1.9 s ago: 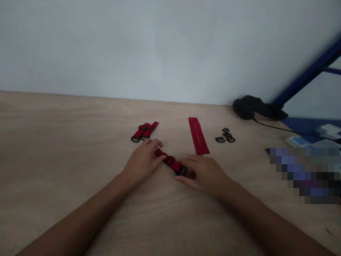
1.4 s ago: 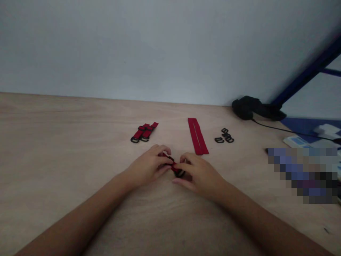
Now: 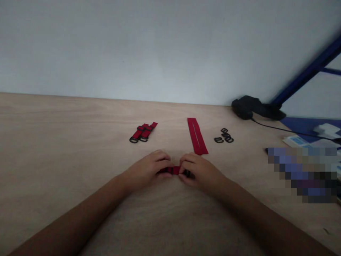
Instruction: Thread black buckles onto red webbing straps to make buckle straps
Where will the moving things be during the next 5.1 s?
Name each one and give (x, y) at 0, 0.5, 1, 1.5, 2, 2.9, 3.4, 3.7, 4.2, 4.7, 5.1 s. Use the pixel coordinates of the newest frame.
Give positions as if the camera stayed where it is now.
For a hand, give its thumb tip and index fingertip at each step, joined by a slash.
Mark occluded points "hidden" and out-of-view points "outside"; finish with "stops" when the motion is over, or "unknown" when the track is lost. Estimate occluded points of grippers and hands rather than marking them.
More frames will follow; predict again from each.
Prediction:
red strap with black buckles: (175, 171) (173, 166) (171, 161) (170, 151) (163, 132) (160, 130) stops
red strap with black buckles: (139, 133) (139, 133) (139, 133) (139, 132) (146, 130) stops
red webbing strip with loose thread: (193, 136) (193, 136) (193, 136) (193, 136) (193, 136) (192, 135) (174, 154) (178, 164) (184, 173) (180, 167) (189, 187)
left hand: (172, 175)/(175, 171) (167, 167)/(173, 166) (159, 157)/(172, 155) (145, 144)/(147, 141) (150, 147)/(155, 141) (146, 139)/(145, 134) (167, 162)/(173, 161) (166, 166)/(172, 167) (164, 156)/(171, 149) (168, 179)/(171, 174) (169, 182)/(178, 183)
right hand: (181, 174)/(181, 176) (184, 175)/(180, 168) (178, 181)/(170, 169) (170, 187)/(167, 160) (150, 155)/(158, 138) (172, 146)/(174, 135) (176, 181)/(173, 172) (174, 187)/(174, 180) (181, 178)/(179, 176) (227, 135)/(226, 132) (224, 134)/(225, 133)

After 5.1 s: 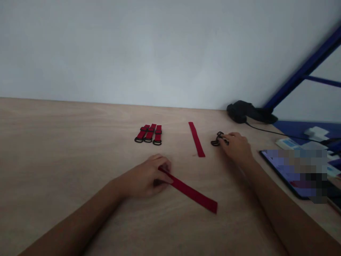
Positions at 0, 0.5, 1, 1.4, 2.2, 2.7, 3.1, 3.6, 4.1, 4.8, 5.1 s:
red webbing strip with loose thread: (185, 189) (185, 183) (181, 181) (180, 180) (180, 180) (185, 176) (190, 175) (197, 175) (196, 172) stops
black slider buckle: (222, 139) (221, 140) (224, 143) (228, 142) (174, 169) (153, 162) (150, 163) (158, 164) (166, 170) (171, 173) (174, 168)
left hand: (166, 185)/(176, 186) (166, 186)/(175, 186) (165, 179)/(171, 180) (160, 167)/(165, 169) (174, 172)/(182, 161) (156, 157)/(159, 152) (152, 168)/(158, 162) (159, 170)/(165, 163) (165, 177)/(176, 172) (170, 180)/(182, 172) (174, 176)/(171, 168)
right hand: (220, 138)/(220, 137) (219, 140)/(216, 139) (228, 143)/(218, 140) (225, 144)/(221, 139) (176, 164)/(174, 164) (184, 178)/(183, 174) (177, 179)/(174, 176) (178, 180)/(176, 175) (176, 169)/(179, 177) (177, 171)/(181, 178) (177, 167)/(179, 174)

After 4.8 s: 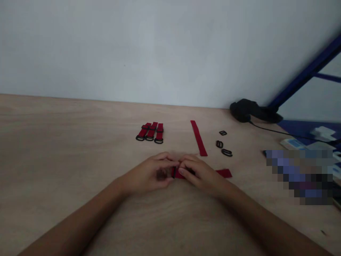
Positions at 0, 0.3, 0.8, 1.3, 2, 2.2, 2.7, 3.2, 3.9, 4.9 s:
red webbing strip with loose thread: (199, 173) (198, 172) (199, 173) (197, 174) (188, 180) (187, 182) (182, 178) (183, 177) (187, 171) (187, 173)
left hand: (172, 179)/(185, 171) (176, 175)/(173, 167) (177, 175)/(174, 164) (175, 169)/(172, 170) (181, 182)/(186, 171) (179, 185)/(183, 173) (177, 186)/(178, 175) (178, 182)/(179, 169) (169, 167)/(169, 164) (172, 174)/(176, 174)
right hand: (179, 170)/(183, 177) (179, 166)/(181, 173) (181, 165)/(176, 161) (177, 171)/(173, 165) (178, 166)/(178, 172) (177, 167)/(177, 174) (182, 176)/(187, 180) (177, 171)/(180, 170) (176, 175)/(177, 170) (177, 175)/(172, 167)

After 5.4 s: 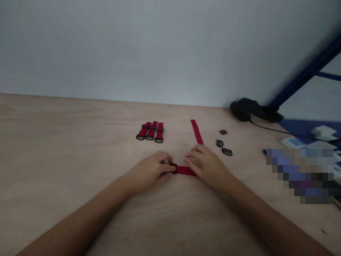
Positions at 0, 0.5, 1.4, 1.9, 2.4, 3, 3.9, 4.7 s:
red webbing strip with loose thread: (186, 171) (179, 167) (167, 168) (157, 168) stops
black slider buckle: (175, 169) (162, 166) (147, 166) (139, 166) stops
black loop buckle: (227, 151) (226, 151) (212, 152) (193, 159) (184, 160) (178, 165) stops
left hand: (171, 174)/(178, 172) (163, 170)/(168, 167) (172, 170)/(176, 167) (177, 175)/(180, 166) (179, 170)/(182, 155) (177, 174)/(185, 161) (179, 176)/(177, 169) (179, 175)/(180, 166)
right hand: (187, 159)/(185, 158) (226, 153)/(226, 151) (215, 159)/(206, 151) (195, 164)/(188, 158) (186, 168)/(179, 155) (183, 166)/(182, 165) (184, 173)/(188, 174) (178, 171)/(179, 171)

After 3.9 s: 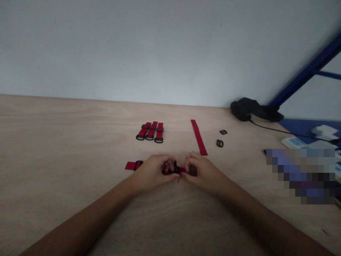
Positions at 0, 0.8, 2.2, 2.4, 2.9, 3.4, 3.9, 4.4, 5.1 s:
red webbing strip with loose thread: (158, 168) (158, 169) (163, 167) (163, 166) (166, 156) (170, 154) (171, 155) (177, 162) (180, 164)
black slider buckle: (139, 166) (137, 166) hidden hidden (157, 150) (156, 146) (157, 145) (168, 151) (172, 163)
black loop buckle: (175, 167) (175, 166) (176, 165) (178, 166) (179, 165) (185, 167) (181, 170) (188, 166) (195, 165)
left hand: (179, 176)/(177, 169) (179, 175)/(180, 166) (179, 174)/(181, 164) (181, 176)/(183, 166) (182, 174)/(188, 164) (181, 170)/(183, 170) (179, 170)/(177, 173) (175, 160)/(173, 165) (172, 168)/(175, 165)
right hand: (184, 173)/(189, 174) (178, 172)/(179, 171) (182, 167)/(183, 164) (181, 166)/(179, 164) (182, 166)/(185, 159) (177, 171)/(177, 162) (176, 178)/(175, 167) (184, 172)/(177, 160) (187, 169)/(186, 168)

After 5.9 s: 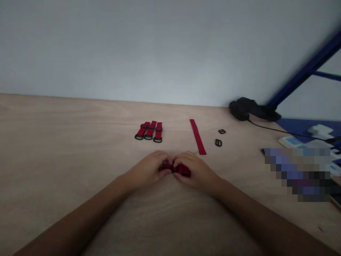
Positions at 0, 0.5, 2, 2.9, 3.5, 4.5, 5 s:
black slider buckle: (173, 169) (170, 170) (172, 167) (164, 167) stops
black loop buckle: hidden hidden hidden hidden hidden (197, 170) (180, 169)
left hand: (171, 169)/(173, 166) (167, 167)/(168, 167) (174, 174)/(178, 164) (164, 172)/(167, 168) (166, 171)/(170, 167) (165, 172)/(165, 170) (165, 172)/(167, 169)
right hand: (176, 174)/(173, 169) (179, 177)/(171, 177) (178, 173)/(178, 169) (180, 173)/(177, 170) (180, 172)/(177, 170) (204, 169)/(211, 168) (189, 159)/(198, 157)

